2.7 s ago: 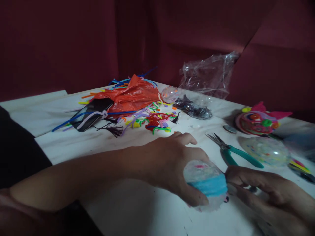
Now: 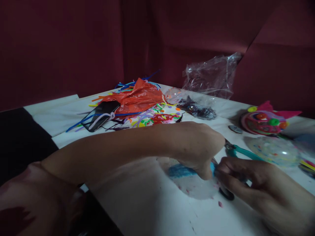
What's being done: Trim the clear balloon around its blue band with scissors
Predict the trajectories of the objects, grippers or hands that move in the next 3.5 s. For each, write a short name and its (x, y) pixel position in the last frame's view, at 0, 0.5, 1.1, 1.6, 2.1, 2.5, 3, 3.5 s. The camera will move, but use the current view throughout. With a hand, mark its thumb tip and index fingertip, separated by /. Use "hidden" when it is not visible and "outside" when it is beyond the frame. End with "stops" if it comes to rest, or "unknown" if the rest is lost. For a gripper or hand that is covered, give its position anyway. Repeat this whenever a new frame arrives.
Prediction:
clear balloon with blue band: (198, 176) (197, 176) (196, 177) (196, 177) (192, 178) (192, 179) (192, 178) (192, 176)
left hand: (207, 173)/(208, 159) (207, 173)/(198, 158) (207, 172)/(203, 159) (208, 168)/(202, 155) (204, 180)/(194, 160) (202, 180)/(196, 166) (203, 174)/(195, 161) (199, 174)/(192, 160)
right hand: (219, 170)/(221, 185) (223, 171)/(224, 187) (226, 176)/(224, 188) (210, 173)/(227, 184) (206, 168)/(224, 181) (205, 173)/(221, 183) (203, 169)/(224, 183) (211, 168)/(211, 187)

